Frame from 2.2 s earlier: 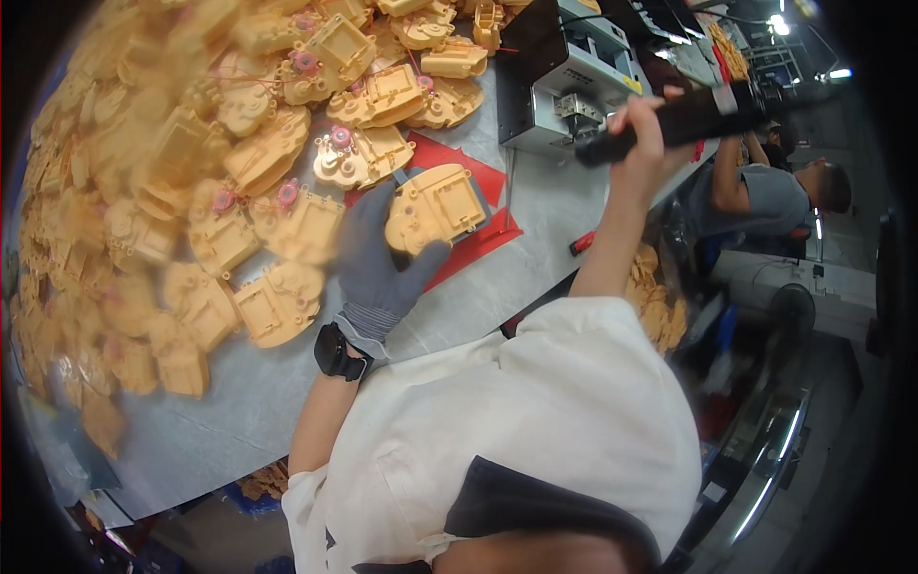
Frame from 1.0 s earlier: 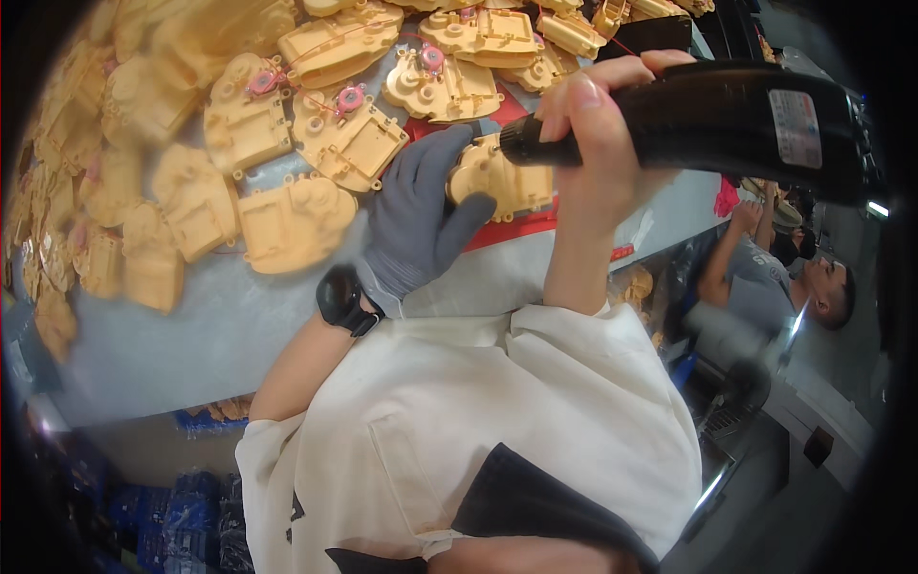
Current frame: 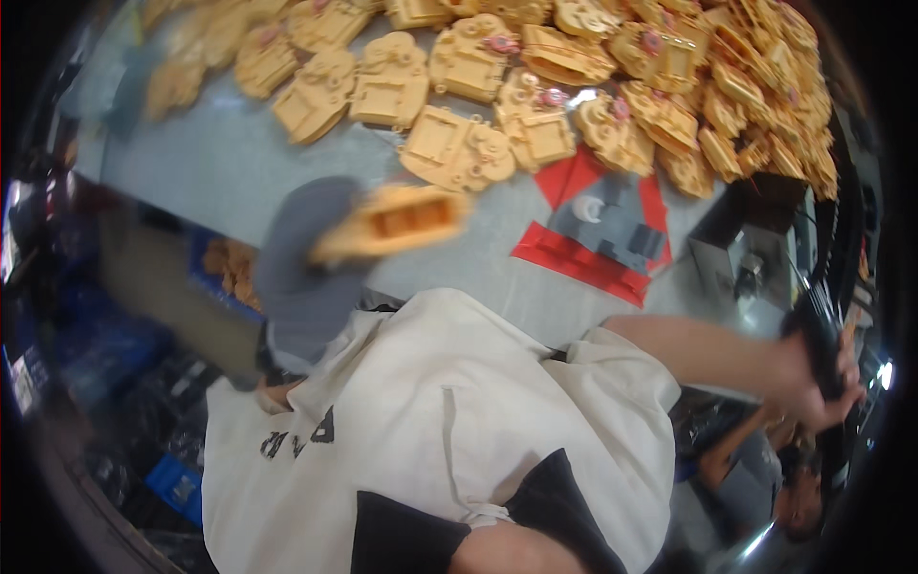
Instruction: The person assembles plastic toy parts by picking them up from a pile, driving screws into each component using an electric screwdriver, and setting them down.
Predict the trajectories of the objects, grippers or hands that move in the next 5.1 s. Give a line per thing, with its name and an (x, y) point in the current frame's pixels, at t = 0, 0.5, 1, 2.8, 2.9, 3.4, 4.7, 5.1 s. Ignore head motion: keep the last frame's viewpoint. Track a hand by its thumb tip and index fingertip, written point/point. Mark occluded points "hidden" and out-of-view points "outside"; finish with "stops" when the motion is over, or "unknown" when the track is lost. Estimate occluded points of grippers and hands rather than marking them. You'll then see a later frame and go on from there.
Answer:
black electric screwdriver: (822, 349) (809, 380) (808, 373) hidden hidden (787, 422) (814, 327) (785, 352)
yellow plastic toy housing: (314, 98) (314, 98) (325, 153) (637, 221) (643, 218) (645, 227) (628, 222) (625, 219)
left hand: (359, 243)/(337, 184) (245, 186)/(179, 163) (303, 123)/(279, 81) (637, 223)/(669, 187) (643, 236)/(674, 197) (635, 228)/(676, 198) (583, 209)/(608, 194) (585, 210)/(607, 193)
right hand: (854, 396)/(847, 388) (836, 442)/(842, 433) (837, 431)/(842, 422) unknown

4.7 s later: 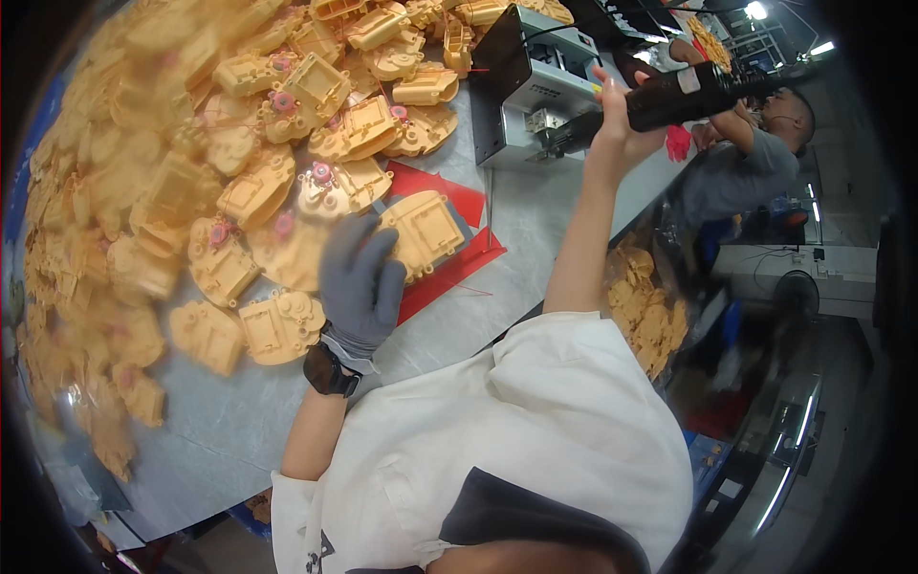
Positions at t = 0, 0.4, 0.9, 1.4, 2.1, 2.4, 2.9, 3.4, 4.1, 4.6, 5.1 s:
black electric screwdriver: (653, 105) (644, 162) (675, 130) (643, 105) (600, 199) (582, 186) (573, 208) (574, 220) (549, 240) (549, 236) (536, 223)
right hand: (617, 80)/(645, 77) (593, 142)/(622, 117) (648, 93)/(677, 84) (604, 89)/(623, 73) (517, 205)/(555, 125) (501, 202)/(529, 123) (502, 213)/(537, 133) (508, 221)/(544, 143) (486, 251)/(524, 167) (488, 252)/(511, 158) (480, 244)/(498, 152)

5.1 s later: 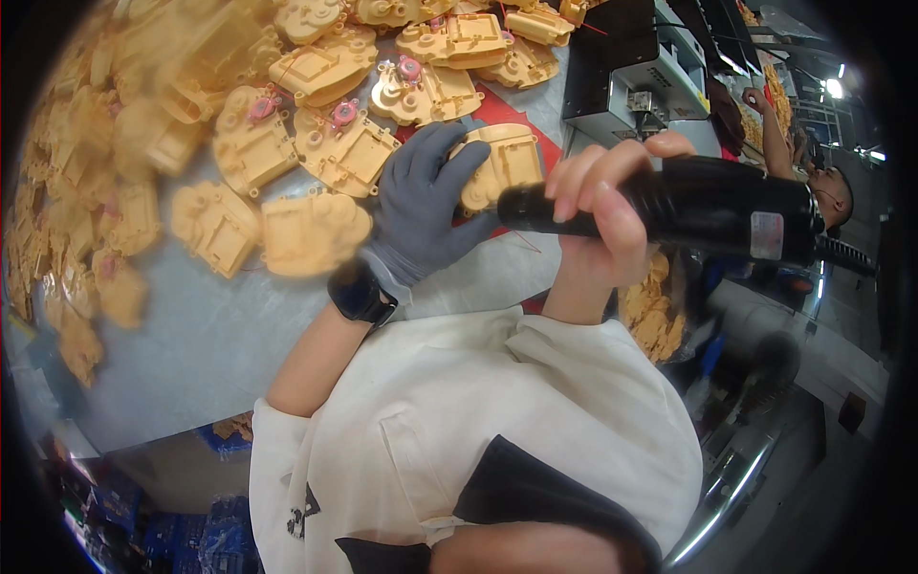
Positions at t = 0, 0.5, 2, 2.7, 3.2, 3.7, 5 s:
black electric screwdriver: (674, 204) (675, 208) (668, 204) (635, 168) (743, 138) (710, 138) (770, 176)
left hand: (491, 208)/(484, 145) (489, 209)/(484, 147) (492, 211)/(486, 149) (498, 223)/(489, 148) (496, 211)/(472, 141) (495, 213)/(462, 128) (499, 220)/(488, 146)
right hand: (610, 201)/(657, 120) (611, 204)/(659, 122) (587, 194)/(641, 120) (517, 169)/(577, 108) (722, 104)/(751, 107) (600, 98)/(649, 57) (757, 135)/(784, 140)

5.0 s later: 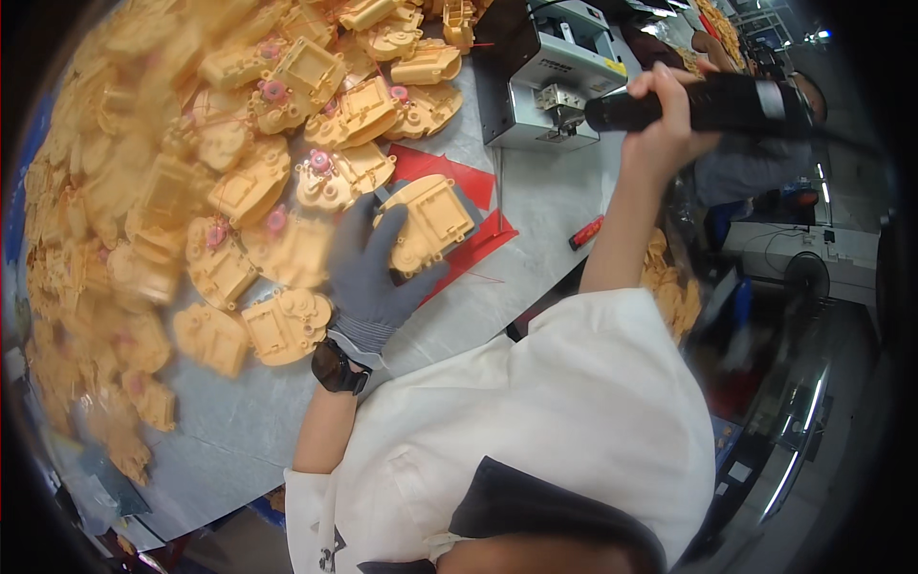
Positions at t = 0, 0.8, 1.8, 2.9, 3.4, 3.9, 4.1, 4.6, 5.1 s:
black electric screwdriver: (691, 106) (614, 193) (592, 200) (640, 198) (605, 172) (597, 156) (547, 139) (573, 137) (577, 146)
yellow plastic toy housing: (426, 224) (418, 222) (420, 224) (415, 226) (248, 555) hidden hidden hidden hidden
left hand: (440, 266)/(400, 207) (433, 263)/(384, 202) (434, 265)/(387, 205) (422, 246)/(372, 201) (228, 452)/(182, 431) (160, 482)/(135, 496) (204, 425)/(156, 418) (312, 357)/(257, 335) (326, 357)/(260, 336)
right hand: (656, 70)/(692, 57) (530, 192)/(569, 106) (512, 201)/(553, 128) (609, 171)/(644, 151) (555, 155)/(596, 131) (540, 139)/(570, 114) (487, 140)/(503, 128) (513, 140)/(539, 108) (518, 144)/(541, 115)

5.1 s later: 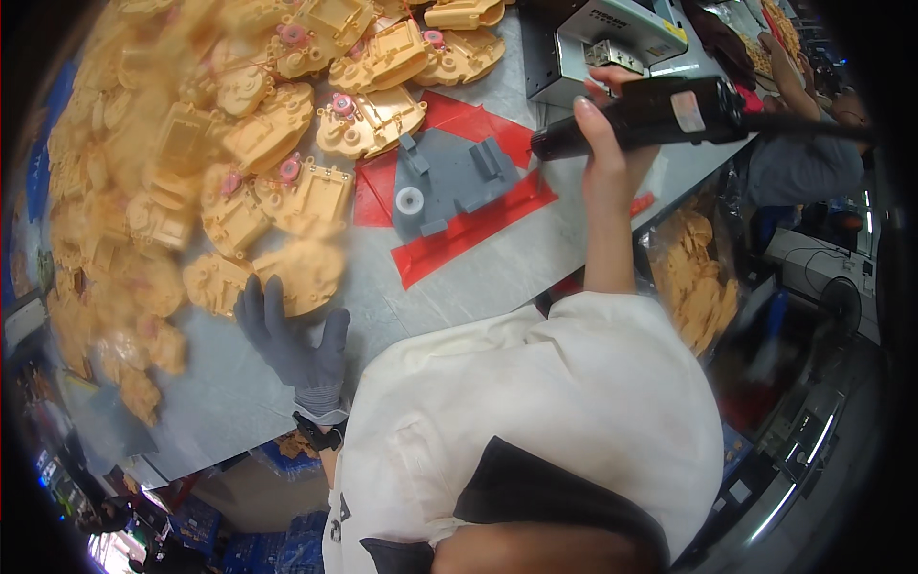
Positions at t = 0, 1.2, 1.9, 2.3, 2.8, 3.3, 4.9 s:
black electric screwdriver: (643, 116) (683, 171) (685, 172) (676, 161) (681, 168) (666, 124) (667, 143)
yellow plastic toy housing: (298, 276) (320, 287) (454, 209) (418, 224) (453, 199) (422, 185) (438, 179)
left hand: (340, 307)/(272, 280) (322, 309)/(309, 280) (421, 203)/(433, 147) (386, 243)/(409, 222) (403, 194)/(429, 164) (435, 197)/(391, 120) (433, 215)/(397, 157)
right hand: (576, 103)/(605, 75) (649, 157)/(665, 121) (644, 160)/(665, 131) (636, 155)/(652, 118) (636, 170)/(648, 121) (623, 136)/(638, 99) (636, 142)/(651, 107)

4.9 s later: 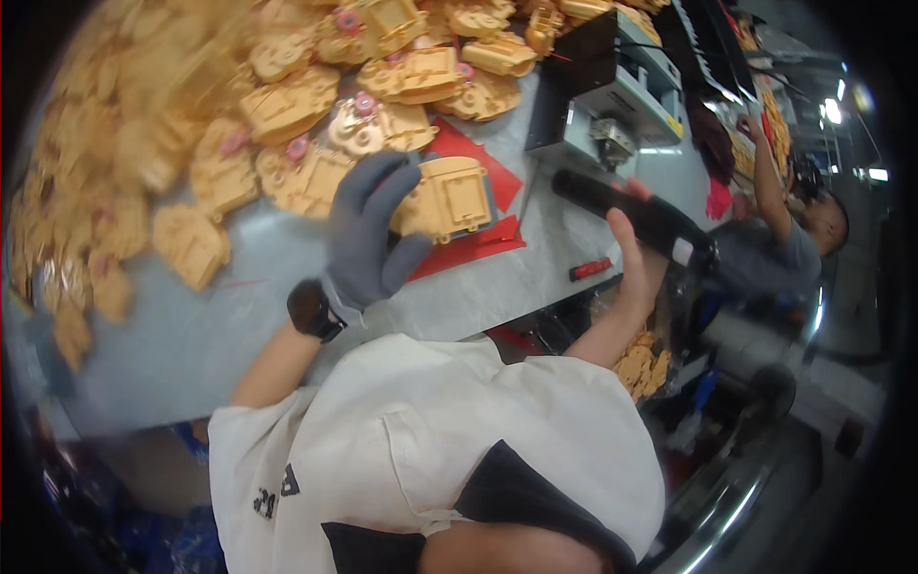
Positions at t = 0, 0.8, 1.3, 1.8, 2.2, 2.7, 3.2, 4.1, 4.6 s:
black electric screwdriver: (638, 218) (731, 200) (706, 136) (721, 147) (716, 174) (669, 261) (645, 228) (630, 204) (621, 205)
left hand: (423, 230)/(408, 169) (402, 228)/(401, 177) (407, 225)/(405, 175) (412, 224)/(416, 179) stops
right hand: (612, 211)/(633, 185) (701, 181)/(728, 170) (696, 131)/(709, 113) (710, 148)/(722, 114) (687, 177)/(717, 137) (602, 302)/(677, 190) (579, 266)/(642, 155) (555, 243)/(601, 146) (545, 245)/(590, 149)

